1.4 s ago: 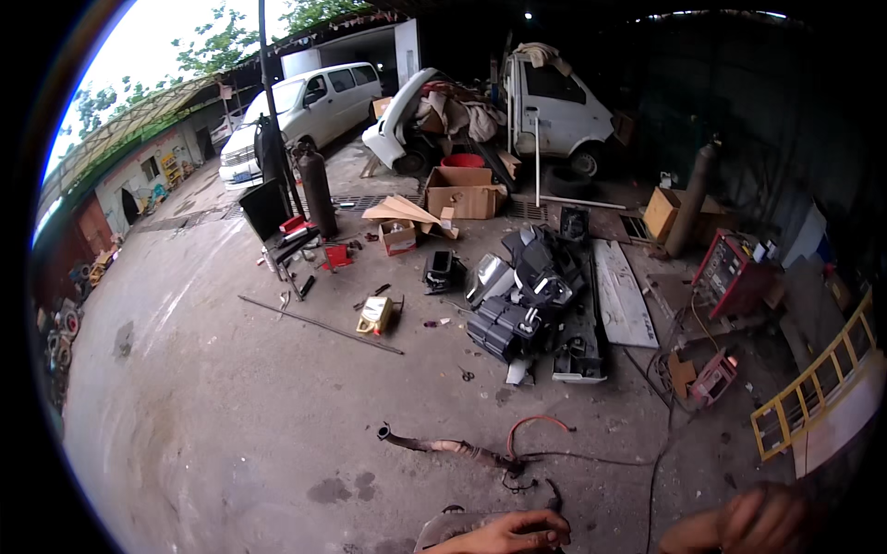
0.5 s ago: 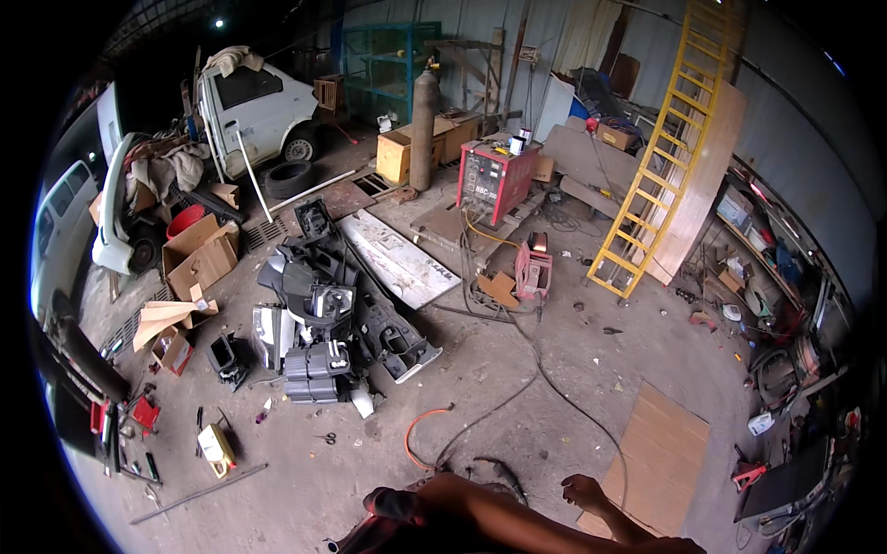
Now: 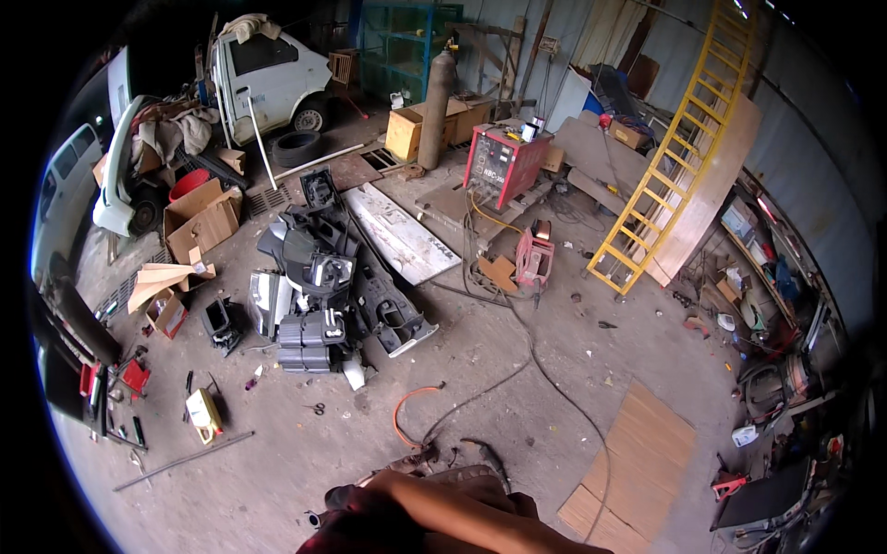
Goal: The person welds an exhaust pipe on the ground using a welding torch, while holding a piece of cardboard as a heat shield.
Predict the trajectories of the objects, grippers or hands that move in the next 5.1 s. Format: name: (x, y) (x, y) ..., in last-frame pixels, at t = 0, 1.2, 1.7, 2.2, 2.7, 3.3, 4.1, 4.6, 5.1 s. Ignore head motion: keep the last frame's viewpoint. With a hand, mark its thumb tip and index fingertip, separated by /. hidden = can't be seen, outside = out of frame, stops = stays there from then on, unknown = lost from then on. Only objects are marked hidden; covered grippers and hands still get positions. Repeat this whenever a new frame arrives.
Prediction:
black welding torch with copper nozzle: (491, 457) (491, 457) (490, 452) (470, 446) (459, 449) stops
left hand: outside (445, 477)/(442, 474) (397, 473)/(394, 459) (414, 453)/(410, 443) (449, 491)/(451, 485) (446, 465)/(451, 455) (454, 467)/(457, 457) (428, 448)/(425, 438) (428, 453)/(427, 440)
right hand: (501, 495)/(503, 496) (511, 481)/(511, 482) (497, 461)/(501, 451) (478, 457)/(476, 456) (463, 459)/(465, 457) stops

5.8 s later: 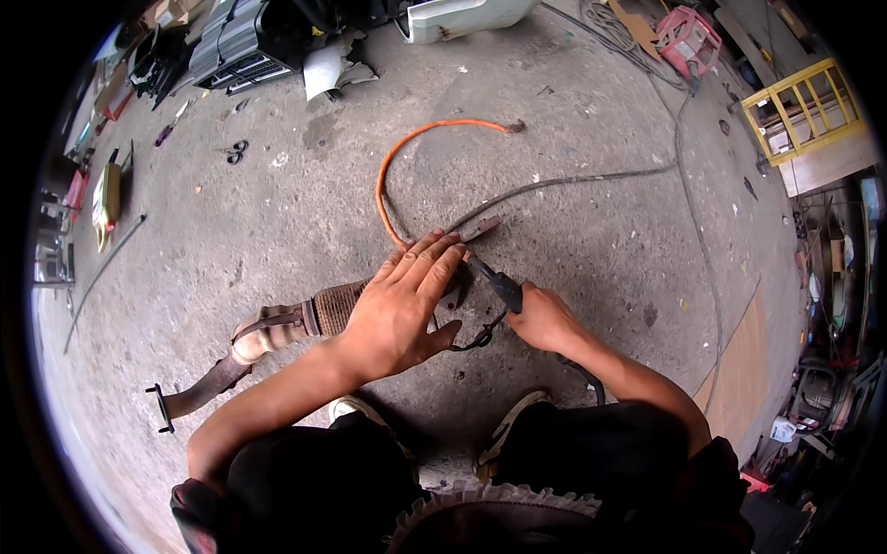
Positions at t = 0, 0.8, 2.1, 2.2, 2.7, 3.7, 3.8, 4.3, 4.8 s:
black welding torch with copper nozzle: (507, 289) (510, 289) (511, 288) (513, 287) (515, 289) (503, 287) (502, 289) (500, 285) (507, 261)
left hand: (448, 324)/(458, 245) (453, 331)/(465, 254) (446, 326)/(464, 251) (440, 318)/(457, 244) (430, 299)/(437, 233) (446, 329)/(463, 259) (443, 328)/(460, 261) (446, 324)/(463, 256) (429, 285)/(435, 226)
right hand: (516, 315)/(529, 305) (516, 311)/(529, 300) (517, 313)/(527, 303) (518, 310)/(528, 300) (522, 310)/(533, 302) (510, 313)/(523, 307) (508, 314)/(521, 305) (507, 311)/(521, 301) (512, 285)/(522, 278)

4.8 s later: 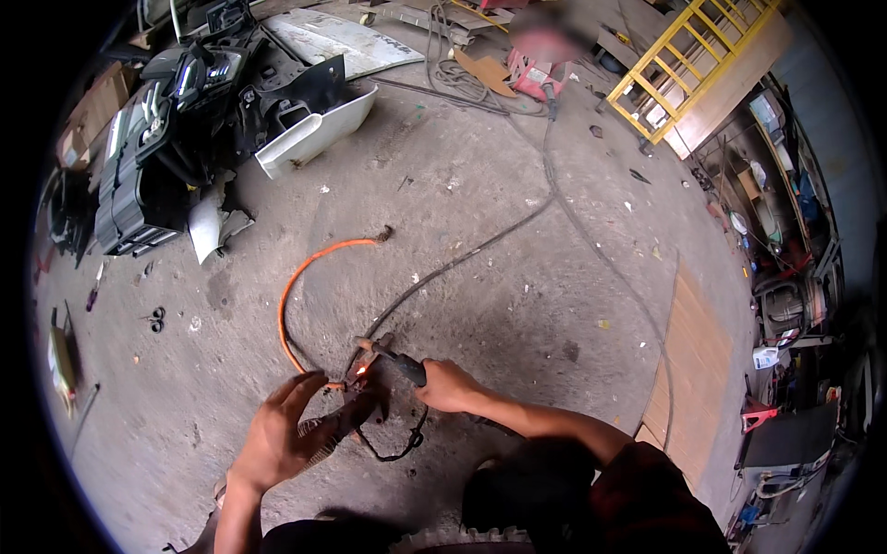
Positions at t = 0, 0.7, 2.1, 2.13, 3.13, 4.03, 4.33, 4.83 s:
black welding torch with copper nozzle: (410, 370) (690, 500) hidden hidden hidden hidden hidden hidden
left hand: (338, 436)/(325, 388) outside unknown
right hand: (422, 390)/(430, 378) (688, 528)/(690, 499) unknown

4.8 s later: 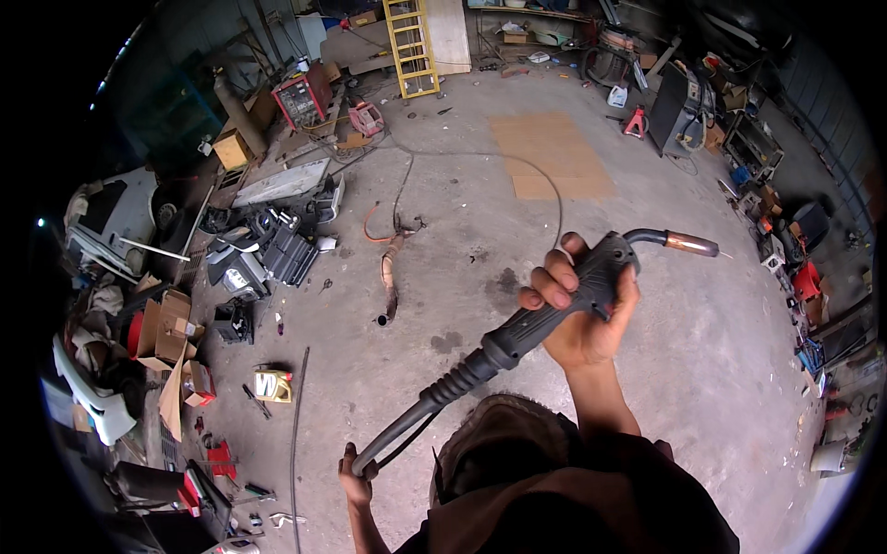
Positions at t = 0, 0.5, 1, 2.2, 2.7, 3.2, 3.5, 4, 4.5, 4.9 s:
black welding torch with copper nozzle: (593, 277) (550, 459) outside hidden hidden hidden hidden hidden hidden hidden
left hand: (348, 445)/(365, 469) outside outside outside unknown
right hand: (638, 268)/(580, 244) (606, 521)/(561, 533) outside unknown

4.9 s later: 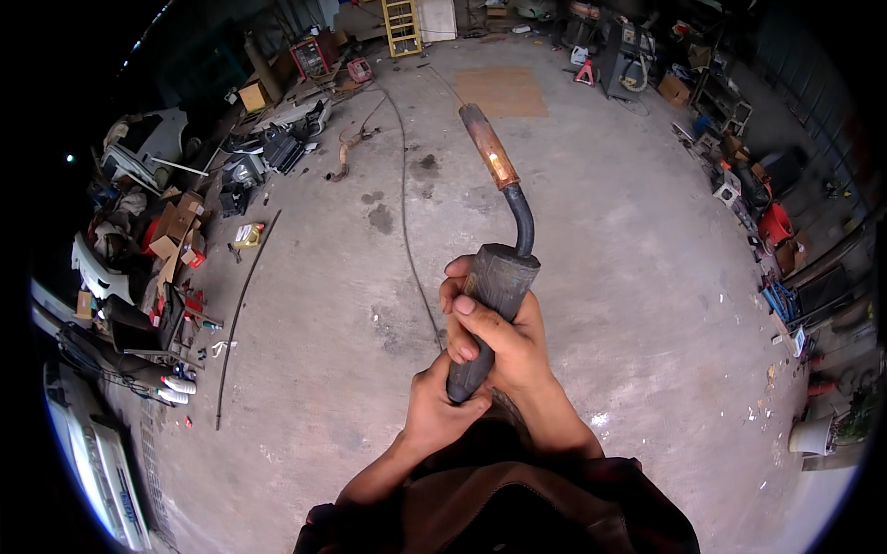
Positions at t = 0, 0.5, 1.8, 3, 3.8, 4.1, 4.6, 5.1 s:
black welding torch with copper nozzle: (499, 283) (506, 296) (531, 260) (685, 462) (585, 275) (603, 272) (591, 261) (587, 260)
left hand: (487, 387)/(474, 363) (491, 396)/(471, 372) (522, 378)/(500, 379) (564, 514)/(545, 476) (527, 418)/(507, 403) (517, 403)/(503, 383) (520, 390)/(508, 374) (513, 386)/(499, 371)
right hand: (460, 307)/(451, 270) (464, 325)/(455, 276) (507, 273)/(498, 249) (632, 531)/(655, 410) (582, 270)/(571, 244) (600, 257)/(593, 237) (586, 254)/(577, 230) (580, 258)/(572, 226)

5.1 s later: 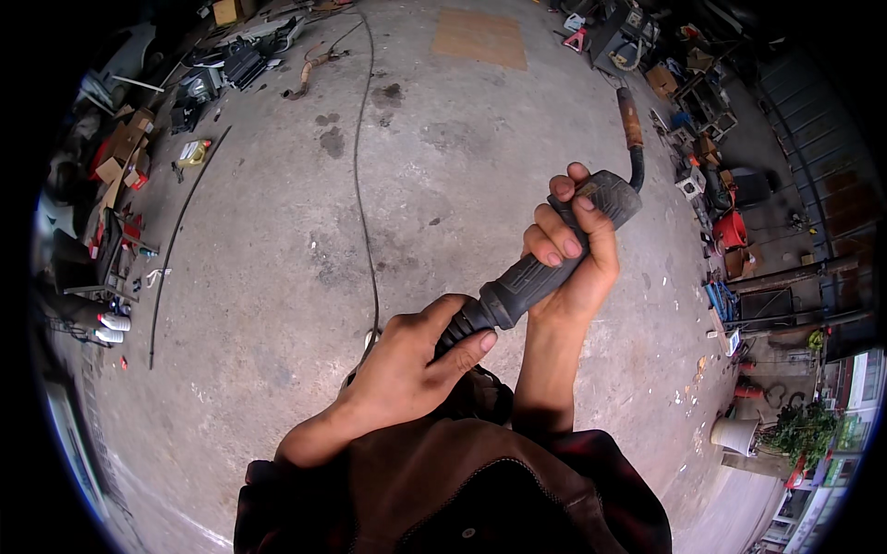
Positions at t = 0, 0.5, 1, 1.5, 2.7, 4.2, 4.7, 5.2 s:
black welding torch with copper nozzle: (596, 208) (587, 206) (581, 224) (567, 223) (547, 233) (585, 299) (573, 256) (571, 243)
left hand: (490, 338)/(470, 318) (477, 334)/(462, 312) (462, 345)/(450, 309) (464, 344)/(451, 322) (467, 347)/(447, 333) (472, 384)/(459, 349) (489, 365)/(475, 351) (498, 358)/(479, 346)
right hand: (588, 204)/(582, 168) (570, 207)/(568, 167) (575, 225)/(563, 173) (581, 235)/(555, 178) (584, 238)/(515, 246) (573, 306)/(558, 312) (614, 267)/(543, 263) (619, 252)/(546, 246)

